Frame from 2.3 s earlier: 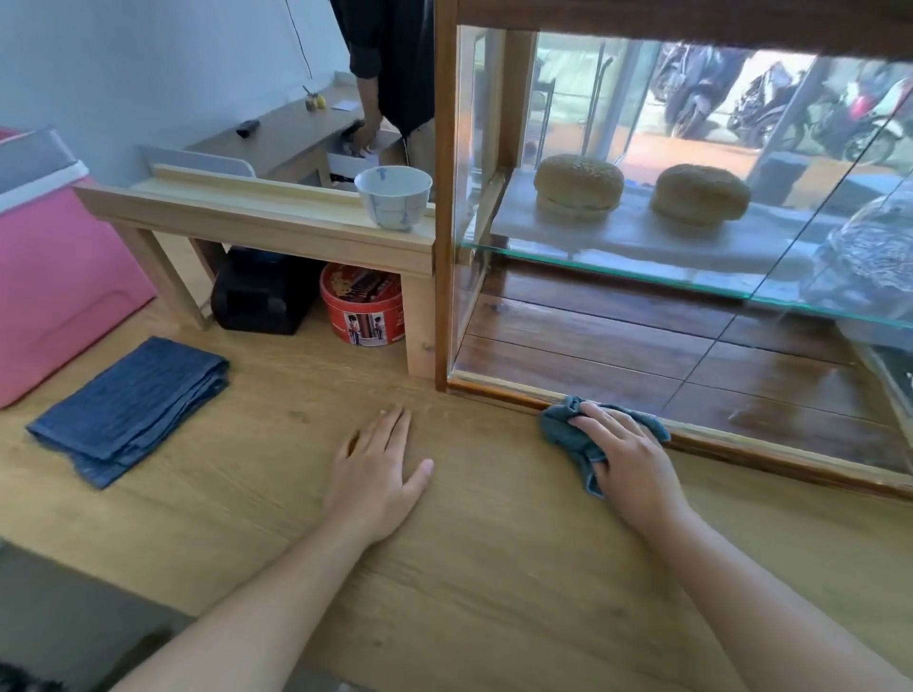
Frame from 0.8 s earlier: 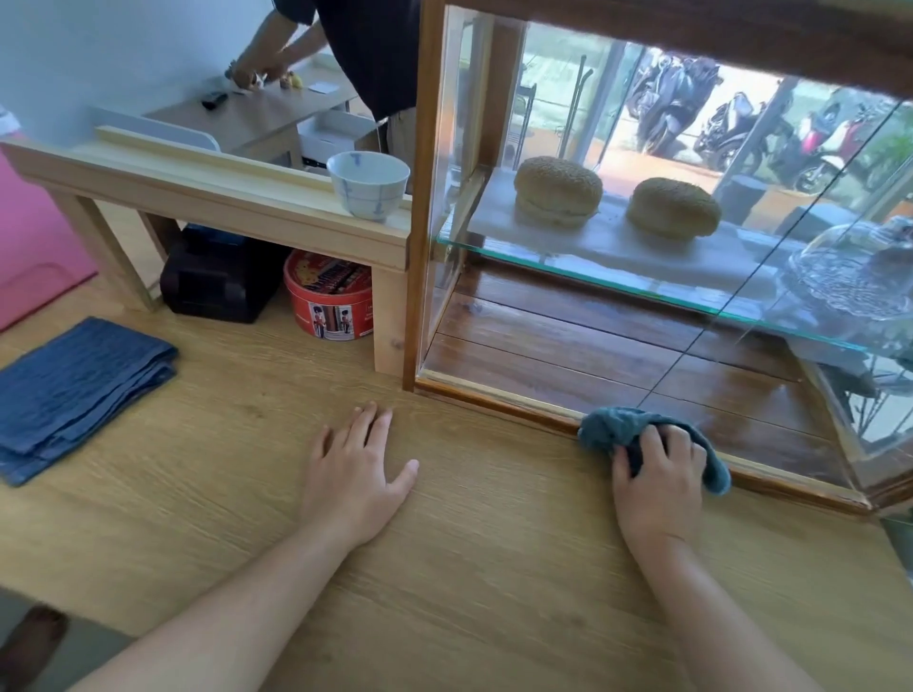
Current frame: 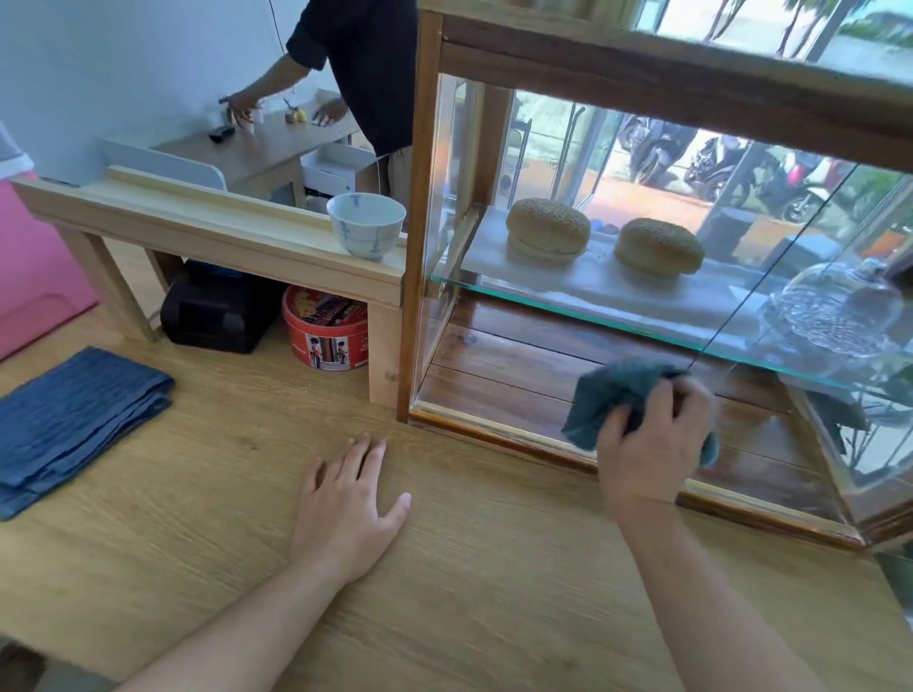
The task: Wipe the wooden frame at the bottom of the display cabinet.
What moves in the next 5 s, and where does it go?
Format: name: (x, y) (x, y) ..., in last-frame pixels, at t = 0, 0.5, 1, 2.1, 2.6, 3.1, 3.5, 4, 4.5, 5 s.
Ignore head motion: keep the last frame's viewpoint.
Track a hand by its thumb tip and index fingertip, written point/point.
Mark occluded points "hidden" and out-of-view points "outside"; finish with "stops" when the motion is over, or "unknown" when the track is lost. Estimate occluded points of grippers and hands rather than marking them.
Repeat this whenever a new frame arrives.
teal cleaning cloth: (628, 404) (607, 421) (476, 410) (512, 453) (430, 431) (526, 480) (465, 455) (618, 516) (707, 516) (724, 510)
left hand: (409, 485)/(383, 430) (409, 488)/(384, 432) (409, 489)/(383, 433) (407, 484)/(382, 431) (406, 490)/(380, 433) (408, 485)/(384, 435) (405, 490)/(381, 442) (497, 506)/(480, 458) (533, 513)/(516, 465) (520, 518)/(512, 459)
right hand: (630, 399)/(647, 383) (600, 424)/(615, 397) (446, 445)/(451, 408) (501, 481)/(506, 449) (410, 436)/(401, 414) (493, 461)/(494, 453) (439, 445)/(436, 436) (586, 519)/(590, 509) (695, 522)/(703, 492) (708, 525)/(702, 495)

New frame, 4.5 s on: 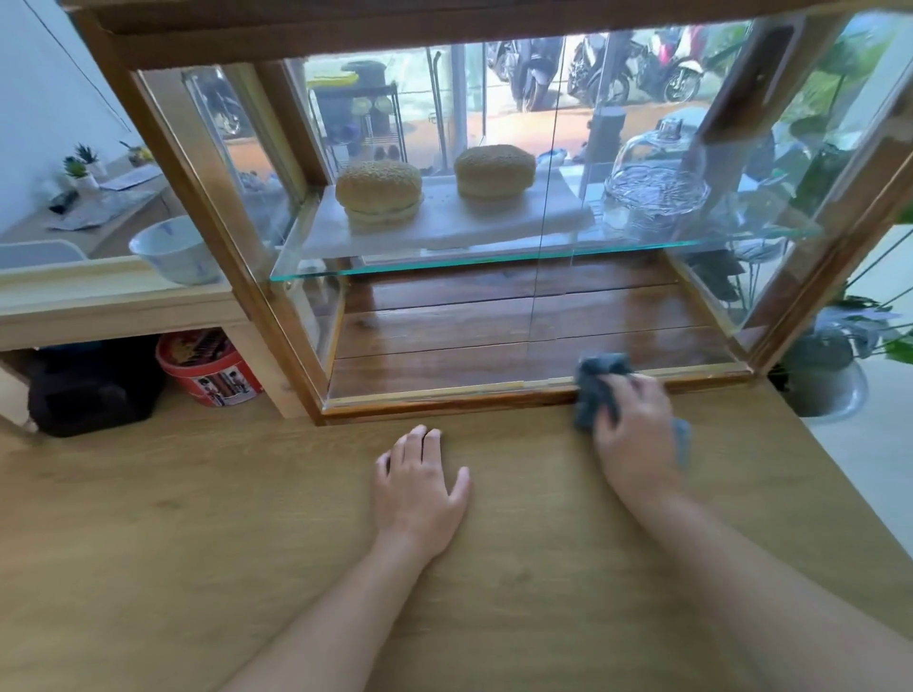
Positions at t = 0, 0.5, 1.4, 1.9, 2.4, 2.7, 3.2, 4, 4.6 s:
teal cleaning cloth: (616, 401) (632, 389) (579, 346) (593, 222) (557, 225) (503, 377) (695, 321) (750, 253) (792, 187)
left hand: (464, 460)/(439, 422) (451, 469)/(431, 419) (484, 454)/(442, 422) (485, 455)/(444, 424) (485, 453)/(443, 420) (486, 458)/(442, 421) (539, 477)/(517, 450) (593, 454)/(556, 410) (592, 455)/(556, 416)
right hand: (608, 410)/(607, 381) (623, 408)/(611, 384) (564, 358)/(557, 332) (549, 253)/(547, 201) (533, 259)/(513, 203) (504, 408)/(470, 381) (691, 338)/(695, 306) (739, 266)/(750, 227) (797, 194)/(824, 147)

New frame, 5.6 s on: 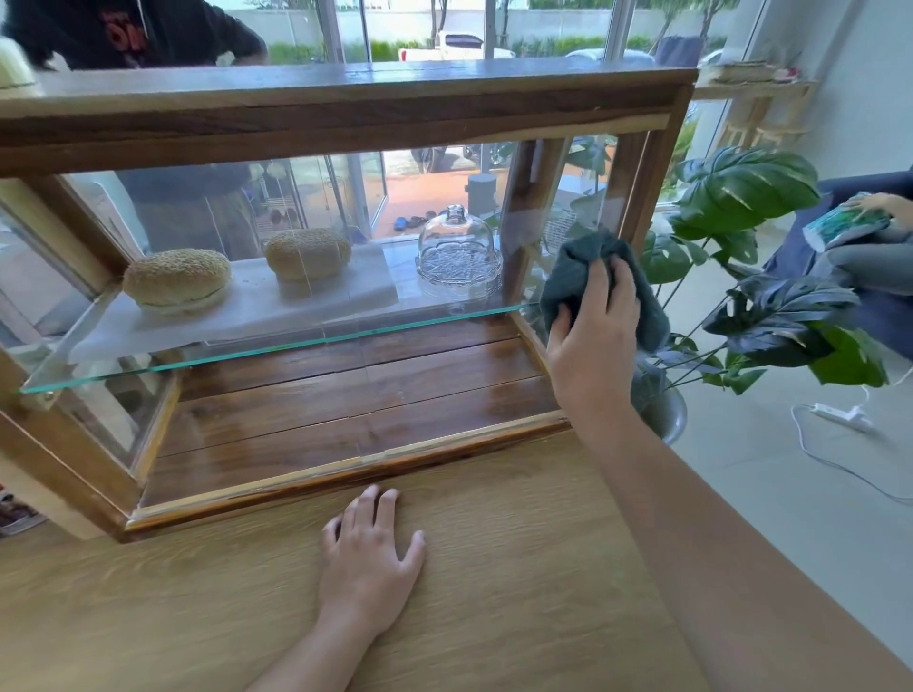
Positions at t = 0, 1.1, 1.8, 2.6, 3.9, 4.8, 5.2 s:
teal cleaning cloth: (599, 290) (558, 426) (449, 441) (526, 443) (541, 462) (425, 480) (343, 441)
left hand: (418, 531)/(397, 490) (418, 527)/(396, 494) (418, 533)/(394, 503) (416, 529)/(394, 496) (380, 547)/(363, 510) (317, 580)/(301, 530) (319, 577)/(302, 530)
right hand: (568, 302)/(598, 261) (565, 417)/(564, 408) (431, 462)/(427, 424) (504, 454)/(507, 435) (507, 468)/(504, 448) (416, 506)/(400, 463) (351, 470)/(314, 437)

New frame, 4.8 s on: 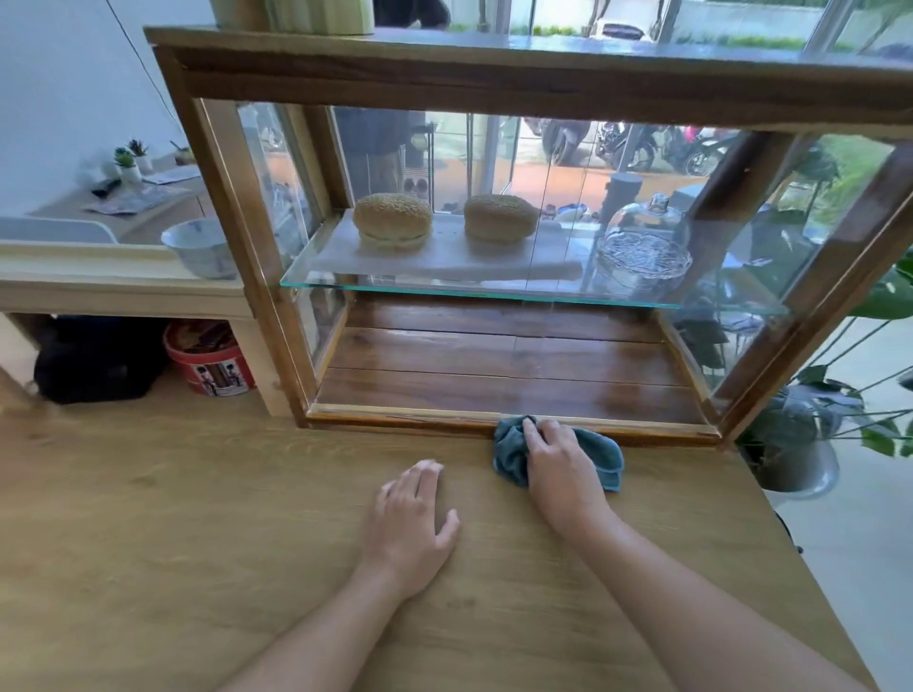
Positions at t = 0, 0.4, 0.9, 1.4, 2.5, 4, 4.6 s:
teal cleaning cloth: (553, 452) (498, 393) (558, 356) (593, 362) (750, 283) (636, 411) (707, 427)
left hand: (455, 506)/(443, 461) (457, 504)/(446, 460) (457, 503)/(448, 460) (455, 511)/(446, 472) (457, 521)/(451, 488) (462, 518)/(457, 476) (457, 514)/(446, 487)
right hand: (539, 473)/(532, 430) (498, 421)/(476, 382) (572, 349)/(565, 326) (600, 378)/(596, 332) (776, 293)/(793, 261) (643, 434)/(636, 393) (723, 441)/(716, 414)

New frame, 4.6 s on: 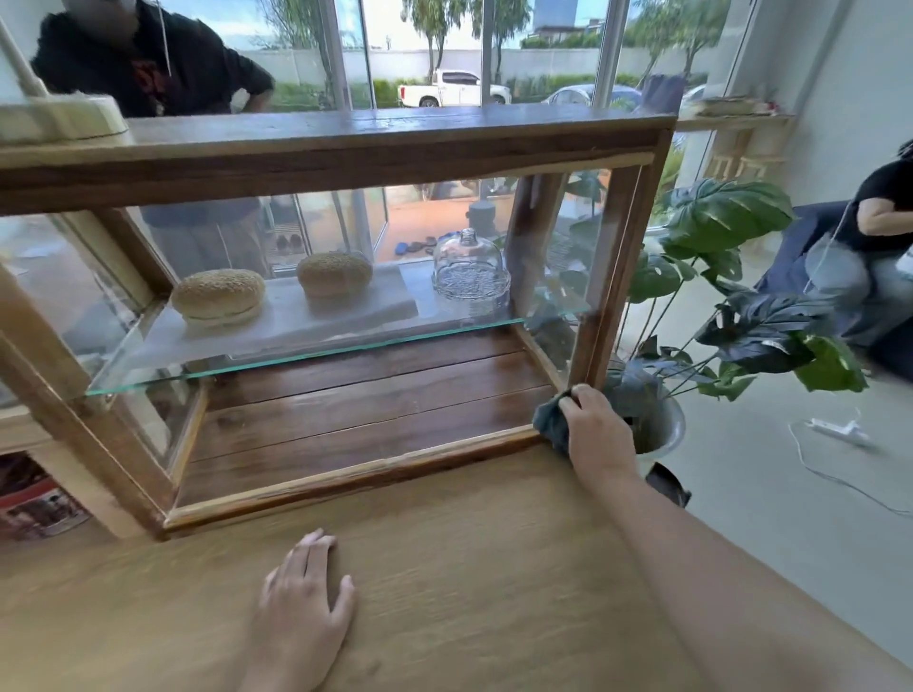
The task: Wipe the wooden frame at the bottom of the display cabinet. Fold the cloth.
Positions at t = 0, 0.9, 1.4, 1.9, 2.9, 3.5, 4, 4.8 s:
teal cleaning cloth: (561, 421) (288, 515) (212, 540) (513, 464) (459, 514) (452, 545) (440, 596) (488, 599)
left hand: (347, 582)/(337, 556) (221, 659)/(214, 617) (189, 682)/(169, 653) (353, 573)/(326, 535) (348, 584)/(330, 538) (424, 520)/(411, 481) (450, 548)/(450, 531) (391, 616)/(391, 586)
right hand: (576, 429)/(565, 407) (278, 523)/(263, 493) (197, 561)/(163, 550) (506, 482)/(492, 458) (432, 526)/(436, 502) (476, 516)/(486, 508) (454, 501)/(433, 511) (533, 484)/(521, 507)

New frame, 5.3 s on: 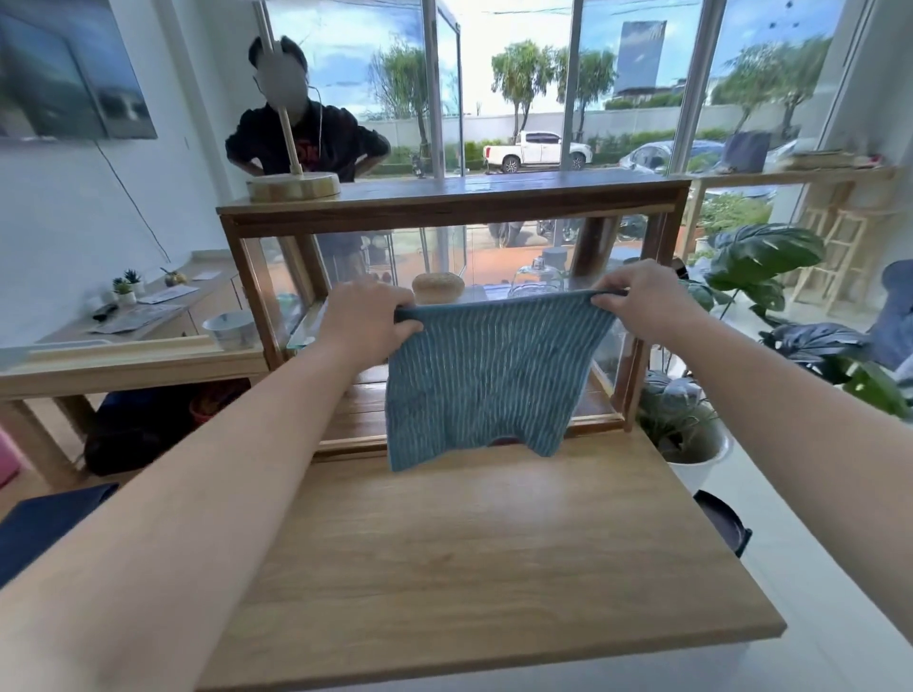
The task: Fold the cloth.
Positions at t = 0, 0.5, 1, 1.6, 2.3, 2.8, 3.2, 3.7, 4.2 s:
teal cleaning cloth: (492, 374) (529, 562) (520, 543) (532, 539) (507, 536) (457, 539) (458, 544) (465, 550) (505, 566)
left hand: (423, 315)/(409, 312) (439, 647)/(436, 630) (430, 515)/(427, 517) (578, 474)/(565, 477) (559, 460)/(554, 473) (442, 521)/(424, 513) (431, 551)/(436, 486) (466, 523)/(509, 486) (506, 489)/(522, 496)
right hand: (594, 292)/(589, 293) (665, 604)/(663, 603) (601, 481)/(605, 487) (630, 487)/(644, 507) (544, 479)/(561, 491) (458, 591)/(467, 560) (501, 581)/(497, 586) (497, 573)/(518, 569) (566, 552)/(576, 545)

